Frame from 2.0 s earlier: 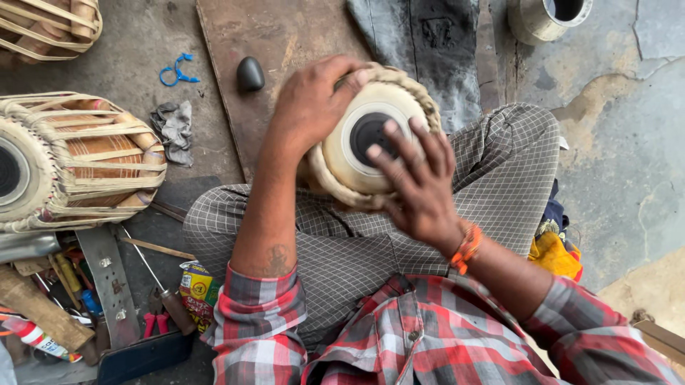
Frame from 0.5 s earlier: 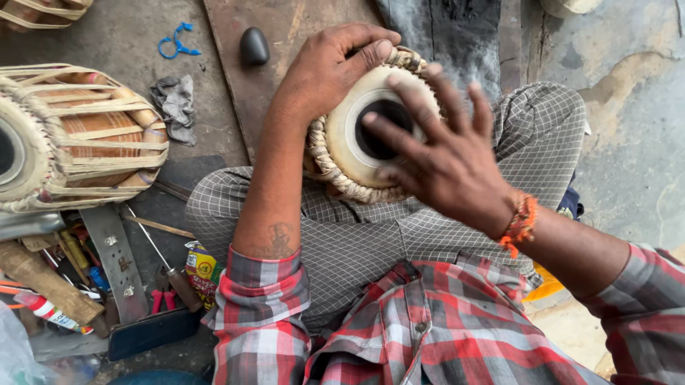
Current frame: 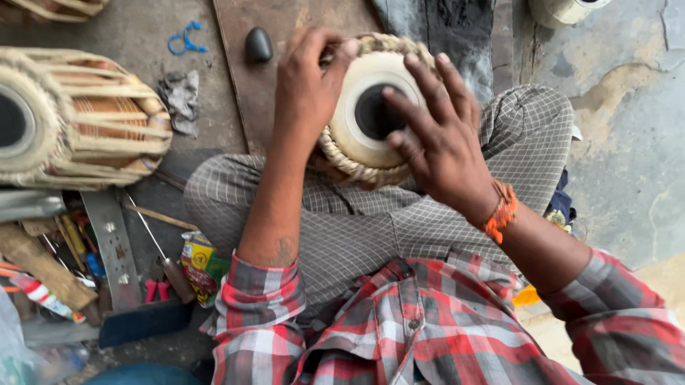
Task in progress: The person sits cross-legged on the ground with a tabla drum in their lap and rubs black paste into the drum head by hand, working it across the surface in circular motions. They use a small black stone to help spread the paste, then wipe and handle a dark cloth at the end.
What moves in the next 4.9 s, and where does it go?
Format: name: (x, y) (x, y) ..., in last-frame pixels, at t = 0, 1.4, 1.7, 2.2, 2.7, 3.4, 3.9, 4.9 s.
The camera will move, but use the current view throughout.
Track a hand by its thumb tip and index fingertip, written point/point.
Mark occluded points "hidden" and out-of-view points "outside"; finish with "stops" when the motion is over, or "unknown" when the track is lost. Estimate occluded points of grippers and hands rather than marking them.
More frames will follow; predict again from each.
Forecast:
small tabla drum with black-centred head: (379, 111) (394, 104) (384, 111) (385, 120) (383, 121) (385, 122) (382, 121) (377, 124)
left hand: (356, 49)/(339, 41) (513, 198)/(498, 186) (416, 54)/(400, 62) (401, 40)/(408, 41) (397, 41)/(400, 41) (395, 42)/(398, 40) (395, 41)/(396, 37) (395, 53)/(402, 42)
right hand: (393, 139)/(391, 95) (434, 96)/(446, 42) (427, 148)/(425, 106) (391, 180)/(391, 121) (384, 189)/(377, 131) (397, 184)/(391, 129) (381, 187)/(375, 130) (408, 141)/(417, 78)

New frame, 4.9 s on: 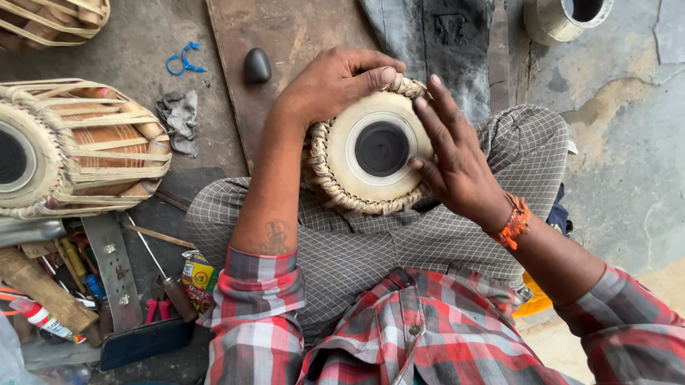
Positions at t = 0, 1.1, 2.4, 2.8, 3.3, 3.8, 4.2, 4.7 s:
right hand: (408, 163)/(416, 103) (393, 192)/(387, 138) (379, 205)/(372, 152) (377, 212)/(369, 157) (379, 213)/(371, 159) (365, 217)/(365, 167) (415, 158)/(420, 108) (402, 205)/(406, 147)

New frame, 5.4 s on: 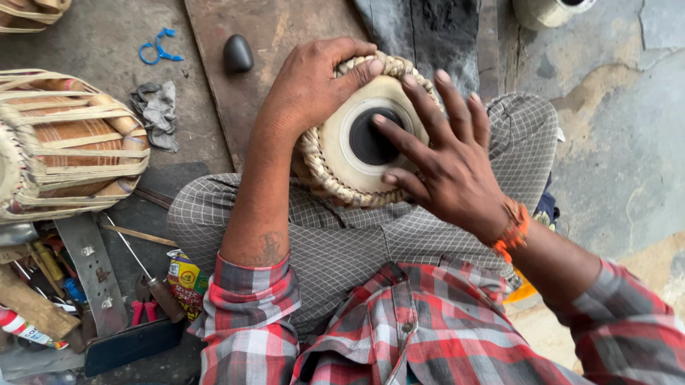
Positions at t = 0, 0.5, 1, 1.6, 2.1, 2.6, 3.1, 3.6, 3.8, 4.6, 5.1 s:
left hand: (378, 67)/(368, 49) (385, 68)/(387, 50) (383, 63)/(377, 50) (381, 63)/(374, 53) (380, 63)/(374, 51) (379, 61)/(368, 52) (383, 57)/(384, 20) (382, 63)/(389, 50) (379, 61)/(386, 51) (381, 63)/(386, 49) (371, 57)/(369, 46)
right hand: (381, 186)/(379, 126) (385, 206)/(381, 144) (380, 211)/(375, 152) (375, 186)/(372, 129) (382, 189)/(380, 127) (376, 204)/(374, 141) (391, 216)/(380, 156) (389, 198)/(384, 138) (375, 215)/(366, 155) (367, 201)/(355, 145) (386, 191)/(383, 138)

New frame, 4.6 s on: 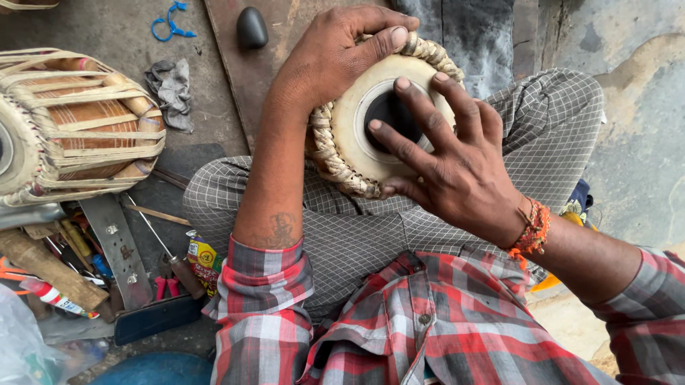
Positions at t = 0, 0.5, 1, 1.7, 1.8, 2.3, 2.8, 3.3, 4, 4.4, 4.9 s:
left hand: (404, 38)/(410, 21) (394, 31)/(391, 18) (399, 38)/(405, 25) (397, 35)/(404, 26) (397, 35)/(405, 26) (391, 33)/(394, 21) (394, 32)/(399, 21) stops
right hand: (384, 188)/(373, 129) (404, 178)/(403, 121) (395, 192)/(384, 130) (389, 187)/(375, 130) (390, 178)/(377, 120) (384, 171)/(386, 115) (411, 157)/(407, 103) (388, 181)/(377, 116) (407, 198)/(396, 134) (404, 173)/(397, 110) (396, 163)/(387, 104)

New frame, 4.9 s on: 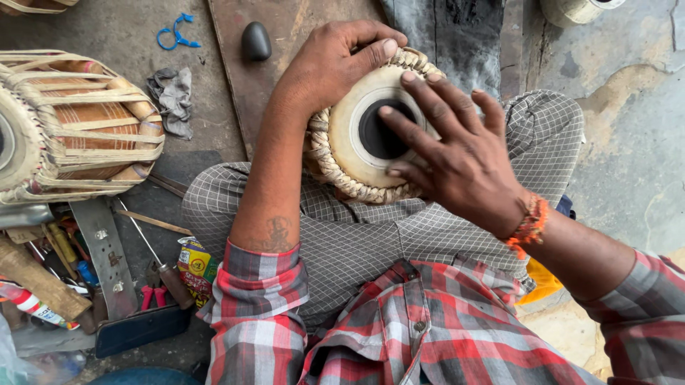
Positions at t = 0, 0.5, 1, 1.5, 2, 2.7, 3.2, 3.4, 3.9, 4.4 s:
left hand: (395, 47)/(398, 39) (396, 48)/(400, 36) (399, 47)/(401, 38) (397, 47)/(400, 35) (370, 27)/(342, 37) (407, 50)/(407, 39) (403, 48)/(403, 38) (400, 49)/(398, 38) (393, 34)/(378, 28) (397, 42)/(406, 32)
right hand: (393, 172)/(386, 116) (383, 189)/(371, 133) (393, 200)/(382, 145) (393, 170)/(395, 114) (433, 121)/(441, 70) (384, 190)/(372, 135) (396, 169)/(400, 113) (387, 176)/(387, 125) (427, 130)/(434, 76) (391, 200)/(377, 146)

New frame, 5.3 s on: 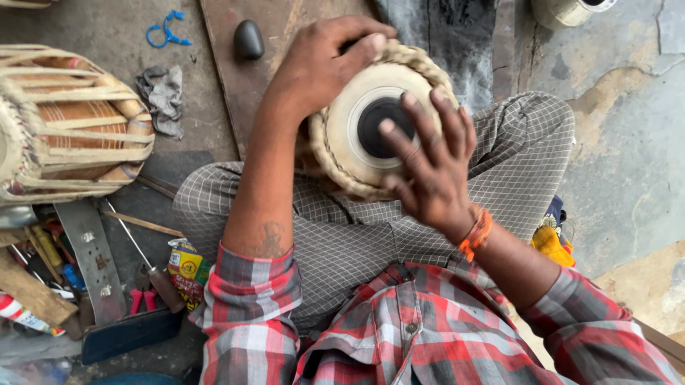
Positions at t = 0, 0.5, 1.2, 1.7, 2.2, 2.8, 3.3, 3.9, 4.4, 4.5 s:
left hand: (383, 40)/(387, 27) (396, 48)/(398, 40) (391, 45)/(392, 40) (374, 37)/(347, 47) (401, 50)/(400, 40) (396, 50)/(396, 43) (386, 30)/(367, 15) (395, 58)/(395, 42) (394, 57)/(394, 43) (392, 52)/(390, 40)
right hand: (384, 173)/(385, 125) (397, 197)/(389, 140) (389, 171)/(390, 118) (406, 149)/(406, 103) (389, 204)/(377, 151) (396, 172)/(397, 125) (432, 119)/(441, 66) (382, 184)/(373, 132) (386, 182)/(390, 125) (380, 182)/(386, 121)

